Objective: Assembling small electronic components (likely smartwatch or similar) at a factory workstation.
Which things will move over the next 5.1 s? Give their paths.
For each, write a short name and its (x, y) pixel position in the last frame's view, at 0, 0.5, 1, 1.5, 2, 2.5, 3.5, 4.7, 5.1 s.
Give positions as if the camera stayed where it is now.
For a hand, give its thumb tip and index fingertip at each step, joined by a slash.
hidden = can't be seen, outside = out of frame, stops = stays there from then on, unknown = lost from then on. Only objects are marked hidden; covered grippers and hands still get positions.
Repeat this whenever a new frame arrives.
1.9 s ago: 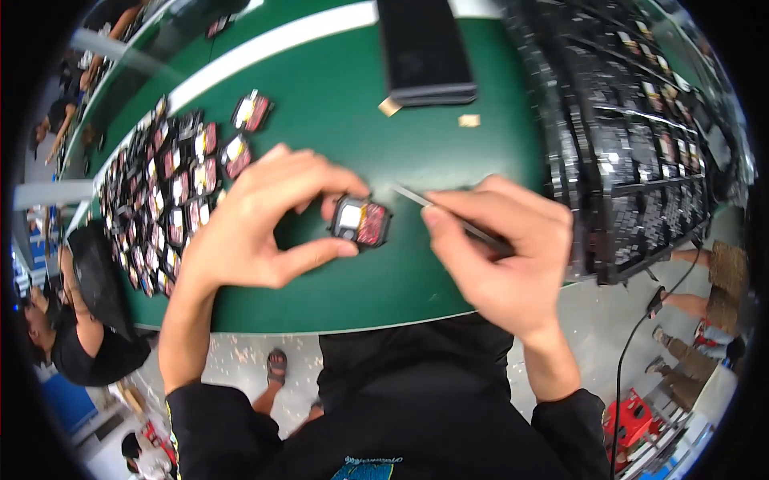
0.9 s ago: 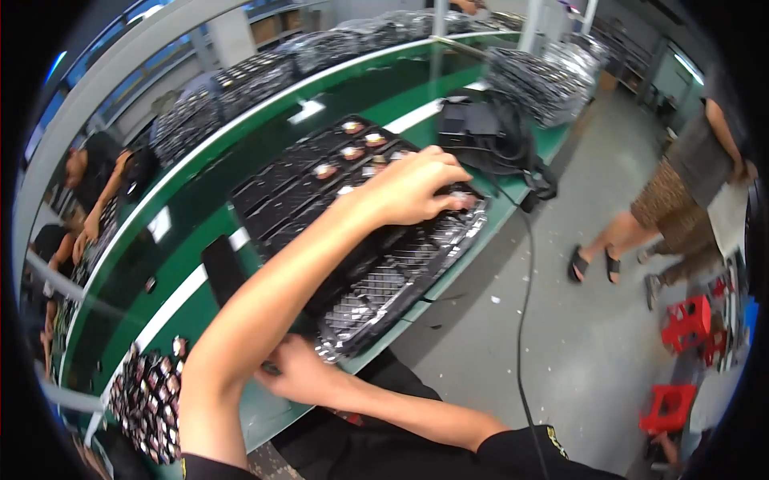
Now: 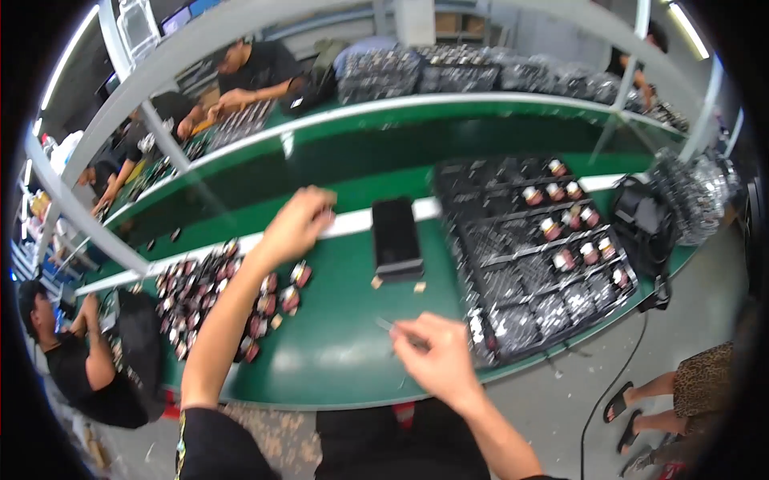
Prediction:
metal tweezers: (405, 335) (412, 339) (396, 343) (409, 340) (402, 348) (402, 347) (402, 350) stops
black smartwatch case with red circuit board: (324, 212) (343, 306) (332, 315) (354, 329) (361, 342) (360, 339) (359, 346) stops
left hand: (328, 219)/(331, 203) (363, 322)/(349, 285) (333, 344)/(334, 299) (344, 349)/(350, 312) (355, 368)/(363, 328) (358, 368)/(362, 322) (349, 373)/(358, 333) stops
right hand: (397, 334)/(396, 325) (400, 339)/(404, 332) (386, 341)/(387, 328) (401, 339)/(402, 326) (400, 349)/(392, 339) (399, 347)/(390, 335) (401, 353)/(392, 343) (399, 355)/(390, 342) (397, 355)/(385, 343)

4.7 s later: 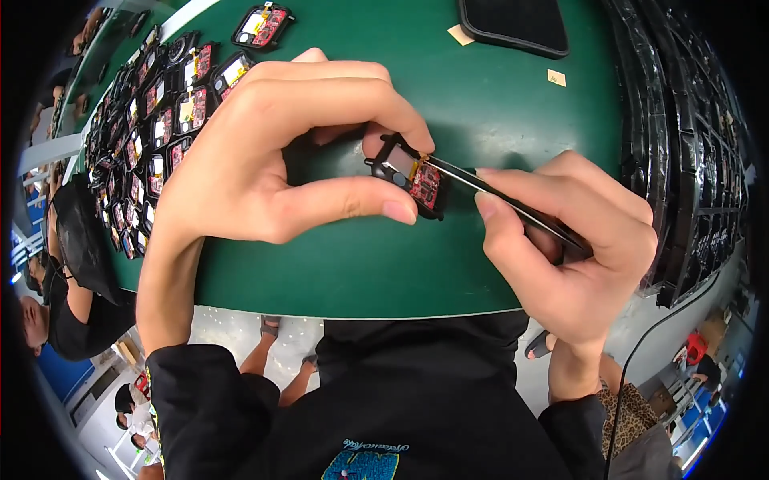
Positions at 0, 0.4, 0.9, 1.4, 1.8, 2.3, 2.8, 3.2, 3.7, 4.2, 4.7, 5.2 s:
metal tweezers: (507, 203) (501, 202) (498, 205) (522, 188) (466, 171) (461, 183) (496, 180) (502, 193) (525, 167) (530, 177) (500, 208) (498, 200)
black smartwatch case with red circuit board: (407, 175) (408, 175) (403, 176) (405, 170) (385, 87) (717, 225) (728, 240) stops
black smartwatch case with red circuit board: hidden hidden hidden hidden hidden hidden hidden outside (404, 135) (396, 155) (406, 189) (405, 180)
left hand: (387, 243)/(402, 145) (385, 239)/(403, 144) (380, 241)/(400, 142) (377, 221)/(407, 133) (383, 168)/(368, 19) (711, 233)/(723, 213) outside outside (372, 185)/(420, 81) (367, 200)/(400, 113) (382, 249)/(400, 144) (381, 254)/(391, 136)
right hand: (495, 205)/(490, 176) (492, 203)/(479, 177) (493, 202)/(481, 175) (503, 178)/(509, 148) (462, 178)/(462, 155) (444, 188)/(436, 152) (483, 180)/(482, 153) (486, 189)/(489, 163) (511, 158)/(514, 141) (513, 170)/(524, 144) (495, 211)/(490, 190) (491, 203)/(484, 176)

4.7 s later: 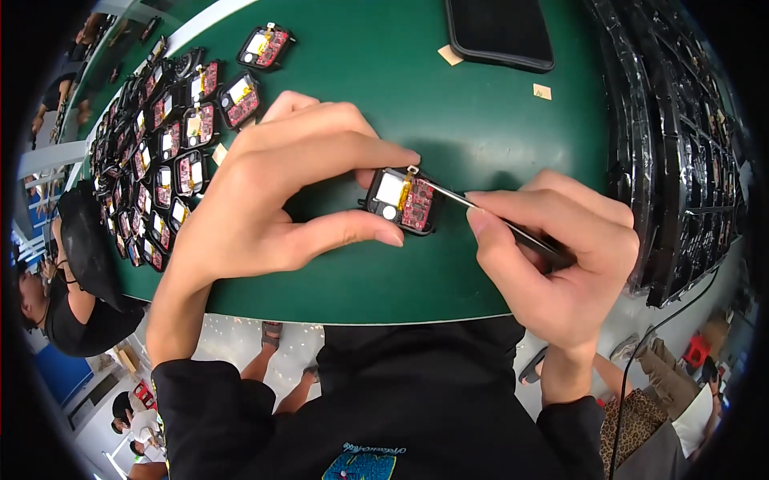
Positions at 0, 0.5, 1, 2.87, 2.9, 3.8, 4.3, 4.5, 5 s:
metal tweezers: (490, 217) (488, 210) (475, 205) (465, 190) (467, 191) (497, 194) (490, 198) (519, 181) (523, 186)
black smartwatch case with red circuit board: (401, 200) (400, 193) (404, 192) (351, 211) (348, 214) (711, 242) stops
black smartwatch case with red circuit board: hidden hidden hidden outside outside outside outside (363, 34) (399, 177)
left hand: (380, 258)/(396, 159) (379, 262)/(388, 152) (384, 257)/(385, 151) (348, 247)/(349, 172) (341, 250)/(340, 175) (658, 75)/(675, 58) outside (351, 77)/(385, 30) (372, 212)/(400, 136)
right hand: (486, 220)/(480, 200) (482, 212)/(474, 187) (477, 208)/(467, 179) (464, 190)/(464, 169) (462, 188)/(461, 167) (489, 192)/(485, 173) (480, 195)/(478, 167) (508, 169)/(506, 150) (506, 177)/(509, 160)

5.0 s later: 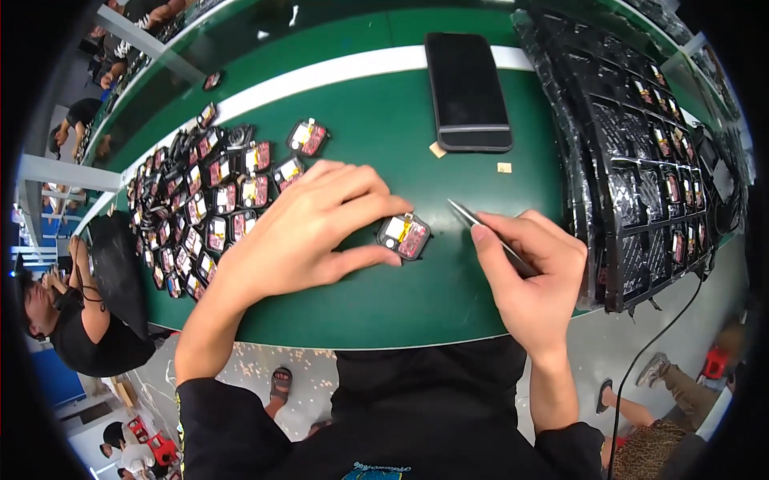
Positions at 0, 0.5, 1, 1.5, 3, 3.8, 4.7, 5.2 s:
metal tweezers: (493, 238) (474, 258) (473, 255) (466, 253) (467, 268) (473, 248) (457, 245) (464, 247)
black smartwatch case with red circuit board: (404, 236) (410, 245) (411, 241) (412, 241) (405, 254) (415, 191) (649, 65) (649, 65)
black smartwatch case with red circuit board: (211, 80) (211, 80) (211, 80) (211, 80) (211, 80) (211, 80) (287, 48) (306, 42)
left hand: (384, 264)/(404, 208) (396, 283)/(409, 217) (397, 286)/(407, 213) (394, 283)/(398, 213) (386, 292)/(403, 230) (411, 227)/(413, 155) (595, 21)/(612, 17) (311, 54)/(314, 34)
right hand: (480, 232)/(482, 220) (469, 257)/(464, 243) (467, 253)/(460, 237) (466, 253)/(455, 232) (462, 264)/(452, 250) (461, 243)/(462, 227) (451, 242)/(452, 224) (455, 247)/(455, 229)

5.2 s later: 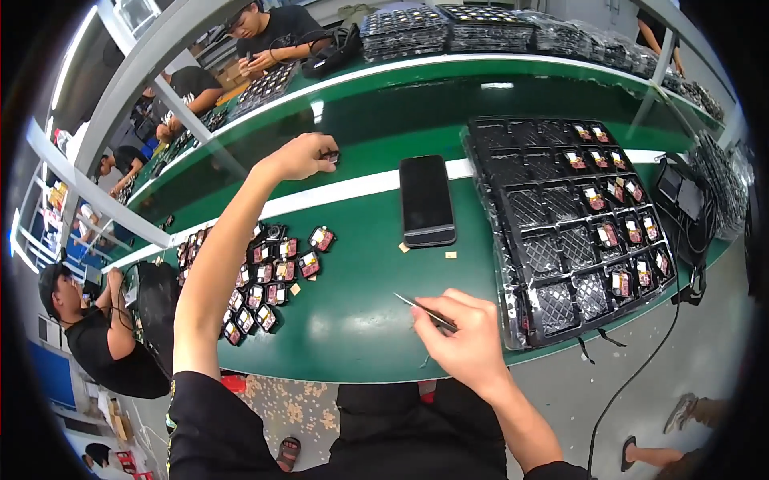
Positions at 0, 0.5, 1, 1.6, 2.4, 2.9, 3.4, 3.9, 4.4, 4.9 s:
metal tweezers: (427, 312) (446, 307) (445, 313) (428, 319) (422, 316) (430, 320) (428, 323) (428, 325) (434, 320) (427, 322)
black smartwatch case with red circuit board: (329, 156) (382, 294) (380, 304) (384, 313) (385, 307) (380, 312) (379, 315) (379, 316) (379, 310) (380, 310)
left hand: (332, 170)/(333, 153) (392, 316)/(384, 284) (371, 322)/(382, 285) (373, 343)/(385, 294) (379, 333)/(386, 291) (372, 342)/(383, 298) (372, 347)/(382, 302) (370, 346)/(378, 305) (374, 342)/(386, 296) (376, 343)/(386, 296)
right hand: (419, 311)/(420, 300) (439, 303)/(439, 294) (439, 311)/(438, 297) (427, 321)/(418, 308) (424, 318)/(413, 302) (428, 323)/(417, 310) (424, 325)/(415, 312) (425, 325)/(416, 313) (436, 317)/(427, 303) (429, 324)/(417, 306)

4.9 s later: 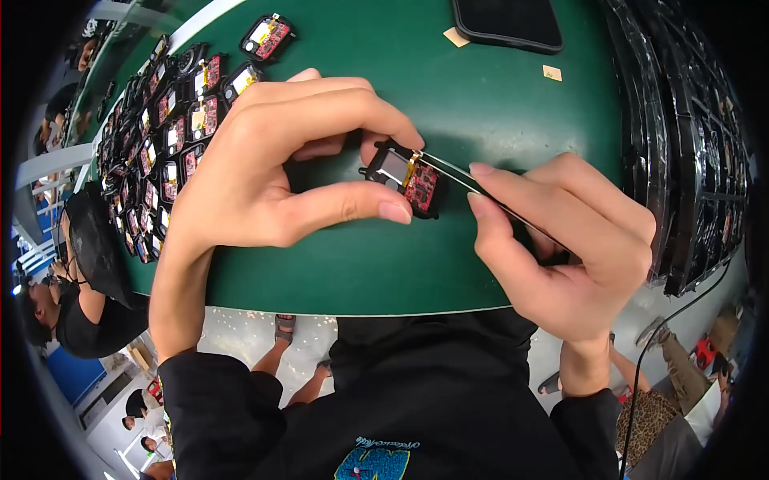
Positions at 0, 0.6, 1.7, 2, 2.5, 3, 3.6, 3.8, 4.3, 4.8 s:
metal tweezers: (495, 202) (496, 204) (500, 216) (494, 216) (498, 195) (471, 182) (497, 189) (485, 190) (498, 185) (525, 173)
black smartwatch case with red circuit board: (404, 179) (399, 182) (398, 194) (394, 196) (364, 149) hidden hidden hidden hidden hidden
black smartwatch case with red circuit board: hidden hidden hidden hidden (92, 53) (92, 53) (92, 53) (98, 55) (133, 70) (314, 165)
left hand: (389, 241)/(405, 140) (384, 248)/(400, 143) (382, 261)/(389, 162) (377, 255)/(397, 161) (365, 195)/(367, 110) unknown
right hand: (492, 201)/(483, 168) (493, 203)/(480, 179) (491, 209)/(477, 187) (490, 209)/(477, 184) (480, 190)/(488, 164) (457, 181)/(458, 156) (484, 190)/(484, 161) (472, 192)/(473, 163) (481, 181)/(483, 157) (514, 164)/(517, 143)

